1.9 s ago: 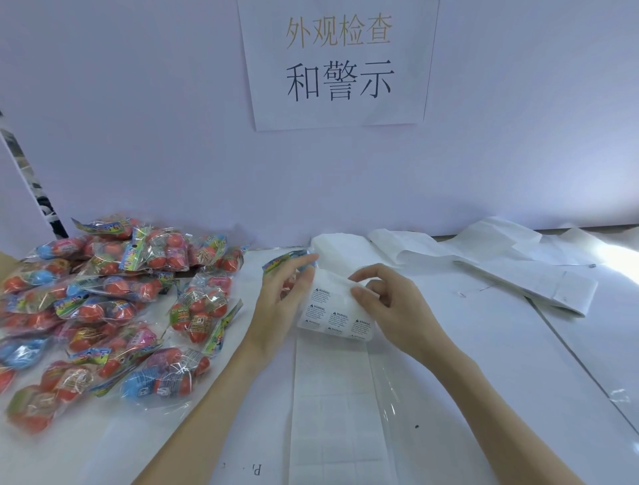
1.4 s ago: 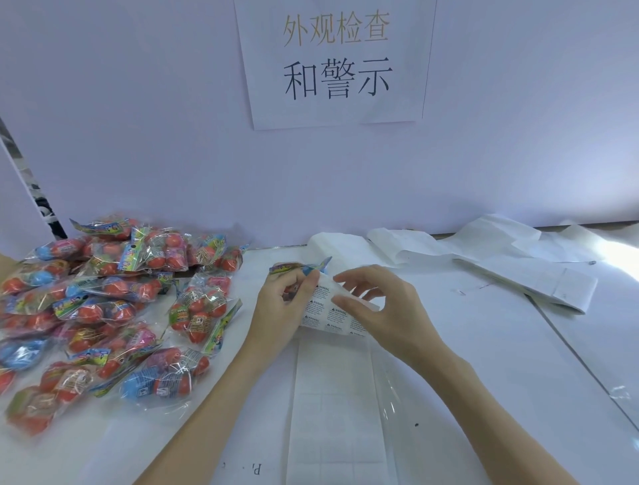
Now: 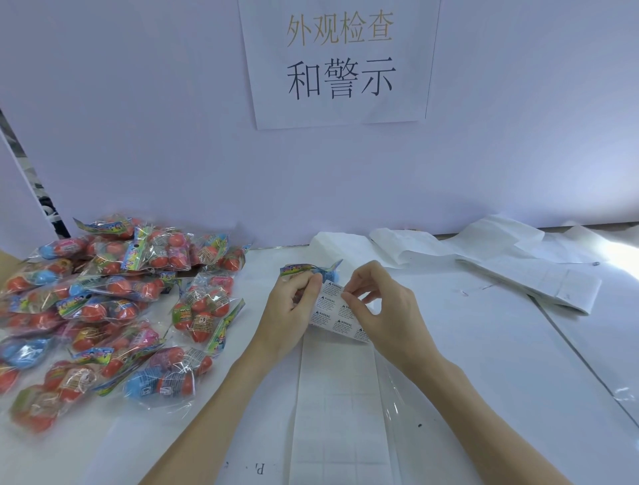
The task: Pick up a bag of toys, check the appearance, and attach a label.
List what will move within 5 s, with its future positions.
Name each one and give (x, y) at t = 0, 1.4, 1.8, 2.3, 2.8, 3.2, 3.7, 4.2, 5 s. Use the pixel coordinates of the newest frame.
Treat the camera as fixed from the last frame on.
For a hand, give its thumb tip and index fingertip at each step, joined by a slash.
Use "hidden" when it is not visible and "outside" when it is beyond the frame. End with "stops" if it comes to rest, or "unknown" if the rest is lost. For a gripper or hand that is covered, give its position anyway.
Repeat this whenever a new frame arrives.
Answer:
clear bag of blue and red toy eggs: (308, 277) (310, 271) (318, 272) (319, 272) (314, 271) (321, 275) (320, 276) (321, 271) (329, 275)
long white strip of label backing paper: (339, 314) (335, 367) stops
small white warning label: hidden (369, 277) (344, 288) (339, 290) (334, 288) (338, 292) (336, 294) (339, 290) (344, 293)
left hand: (318, 274)/(324, 298) (306, 275)/(311, 253) (325, 288)/(321, 259) (326, 282)/(322, 258) (327, 285)/(318, 257) (331, 288)/(323, 258) (329, 288)/(322, 261) (332, 287)/(323, 257) (335, 284)/(327, 257)
right hand: (348, 295)/(352, 287) (373, 287)/(353, 274) (350, 288)/(353, 258) (346, 289)/(349, 262) (361, 275)/(358, 270) (343, 286)/(353, 266) (342, 288)/(349, 265) (337, 287)/(340, 289) (352, 285)/(344, 290)

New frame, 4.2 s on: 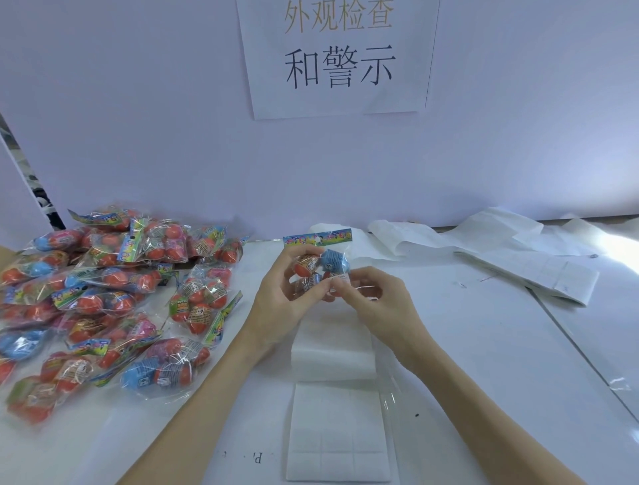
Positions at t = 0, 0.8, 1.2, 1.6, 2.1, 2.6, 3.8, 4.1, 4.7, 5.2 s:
clear bag of blue and red toy eggs: (319, 263) (327, 266) (323, 262) (330, 265) (390, 229) hidden hidden hidden hidden hidden
clear bag of red and green toy eggs: (201, 307) (201, 307) (201, 307) (201, 307) (201, 307) (191, 311) (340, 279) (333, 282) (332, 286) (338, 286)
left hand: (330, 278)/(321, 248) (333, 275)/(325, 248) (332, 274)/(320, 245) (341, 281)/(328, 248) (267, 248)/(257, 224) (231, 293)/(230, 253) (319, 260)/(316, 268) (306, 260)/(309, 267) stops
right hand: (335, 278)/(338, 280) (350, 276)/(342, 282) (350, 275)/(339, 280) (353, 283)/(336, 276) (403, 245)/(389, 237) (408, 241)/(399, 211) (356, 263)/(345, 262) (361, 259)/(342, 260) (366, 256)/(341, 265) (350, 265)/(343, 263)

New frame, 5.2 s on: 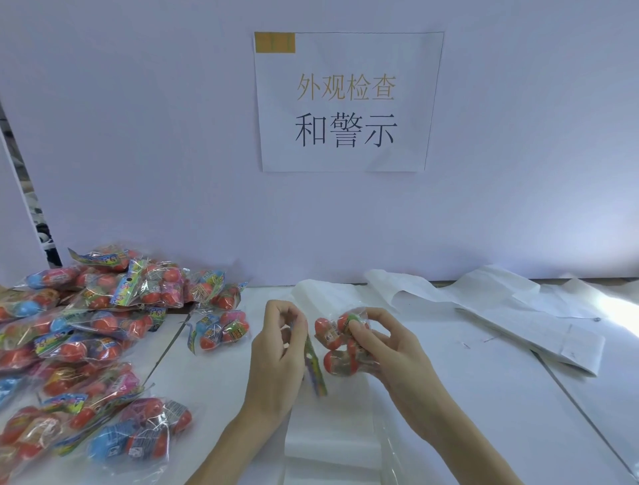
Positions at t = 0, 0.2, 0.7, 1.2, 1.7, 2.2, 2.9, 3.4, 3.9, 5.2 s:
clear bag of red and green toy eggs: (339, 348) (345, 360) (337, 353) (343, 338) (348, 347) (351, 349) (354, 309) (350, 350) (356, 357) (345, 326)
left hand: (302, 313)/(304, 320) (324, 321)/(331, 316) (315, 315)/(319, 328) (307, 315)/(315, 327) (320, 317)/(322, 332) (322, 318)/(325, 328) (319, 311)/(311, 310) (324, 319)/(322, 333) (316, 327)/(327, 320) (323, 325)/(309, 298)
right hand: (351, 322)/(343, 318) (333, 337)/(339, 319) (368, 307)/(340, 317) (351, 322)/(343, 326) (364, 310)/(345, 328) (365, 308)/(348, 316) (363, 326)/(379, 286) (364, 314)/(348, 338) (364, 326)/(358, 339) (365, 319)/(370, 328)

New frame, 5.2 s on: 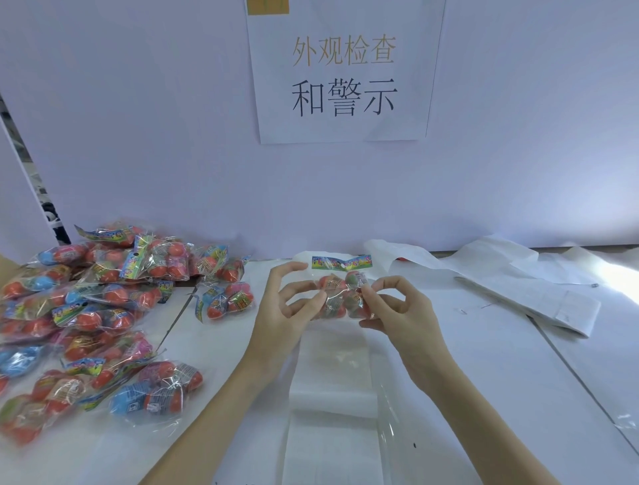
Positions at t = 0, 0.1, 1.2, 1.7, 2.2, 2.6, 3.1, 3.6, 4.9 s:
clear bag of red and green toy eggs: (342, 291) (343, 291) (325, 292) (328, 298) (298, 274) (310, 275) (309, 280) (300, 279) (299, 272)
long white strip of label backing paper: (333, 393) (333, 393) (333, 393) (333, 393) (337, 364) (341, 334) (337, 324) (331, 320) (333, 319)
left hand: (323, 293)/(310, 268) (322, 294)/(318, 283) (315, 281)/(325, 280) (312, 286)/(333, 290) (291, 281)/(298, 271) (314, 296)/(337, 292) (320, 293)/(316, 306) (304, 279)/(307, 306) (312, 284)/(320, 284)
right hand: (364, 287)/(369, 295) (365, 286)/(370, 289) (343, 299)/(346, 292) (356, 294)/(345, 302) (321, 352)/(329, 318) (346, 302)/(346, 322) (349, 291)/(350, 296) (348, 299)/(347, 312) (354, 294)/(357, 308)

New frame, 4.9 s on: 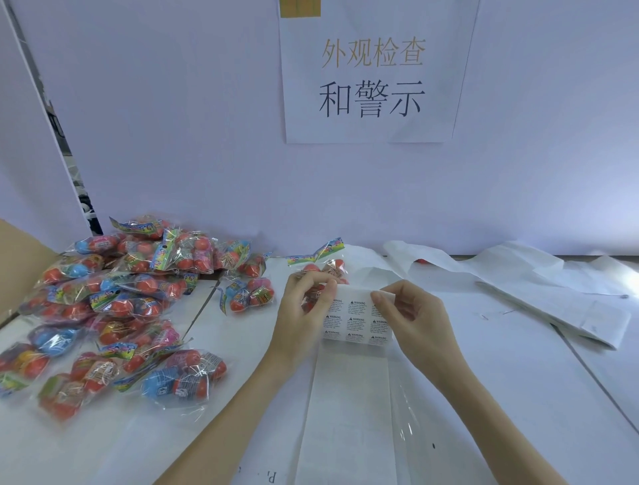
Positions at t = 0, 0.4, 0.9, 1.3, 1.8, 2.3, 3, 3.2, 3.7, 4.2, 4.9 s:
clear bag of red and green toy eggs: (321, 270) (321, 272) (337, 280) (334, 283) (335, 283) (334, 283) (328, 286) (337, 287) (337, 288) (343, 289) (348, 291)
long white strip of label backing paper: (355, 317) (355, 318) (353, 323) (351, 320) (349, 321) (348, 321) (349, 381) stops
small white warning label: hidden hidden hidden hidden (368, 305) (367, 305) (379, 292) (360, 300) stops
left hand: (334, 282)/(342, 283) (327, 278)/(328, 300) (351, 295)/(344, 306) (347, 284)/(346, 303) (349, 291)/(346, 305) (348, 293)/(345, 305) (336, 296)/(344, 270) (344, 306)/(355, 275) (349, 299)/(352, 276) (355, 300)/(358, 277) (347, 296)/(355, 281)
right hand: (376, 294)/(377, 308) (377, 288)/(380, 321) (380, 285)/(366, 314) (368, 302)/(367, 298) (365, 303)/(364, 296) (372, 301)/(372, 302) (387, 294)/(379, 284) (370, 297)/(372, 280) (369, 298)/(371, 284) (369, 288)/(368, 284) (374, 293)/(361, 301)

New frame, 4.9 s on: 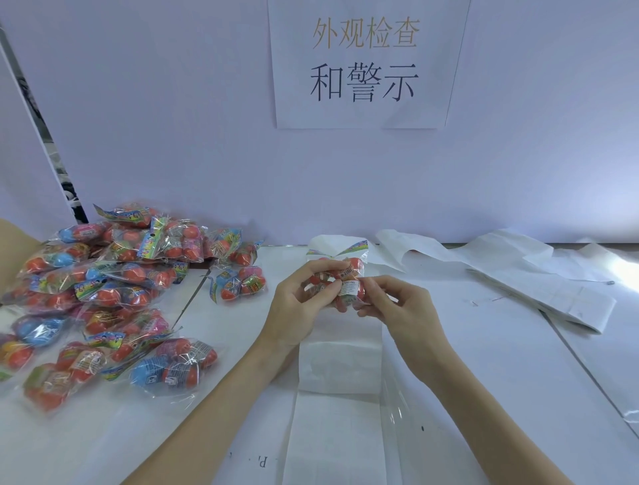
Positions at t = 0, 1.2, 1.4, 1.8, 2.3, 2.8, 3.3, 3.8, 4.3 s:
clear bag of red and green toy eggs: (339, 278) (339, 281) (483, 187) hidden hidden hidden hidden hidden hidden
clear bag of pink, blue and red toy eggs: (238, 283) (238, 283) (238, 283) (239, 280) (299, 257) (345, 293) (344, 296) (344, 302) (357, 291)
left hand: (338, 283)/(346, 268) (338, 273)/(322, 227) (296, 254)/(301, 241) (276, 287)/(251, 259) (311, 266)/(300, 246) (327, 263)/(322, 249) (330, 268)/(323, 277) (323, 269)/(325, 278) (316, 276)/(321, 272)
right hand: (365, 280)/(352, 288) (364, 277)/(348, 295) (446, 230)/(432, 206) (407, 262)/(393, 228) (375, 276)/(352, 270) (364, 281)/(348, 277) (379, 265)/(353, 276) (375, 273)/(358, 276) (383, 266)/(370, 274)

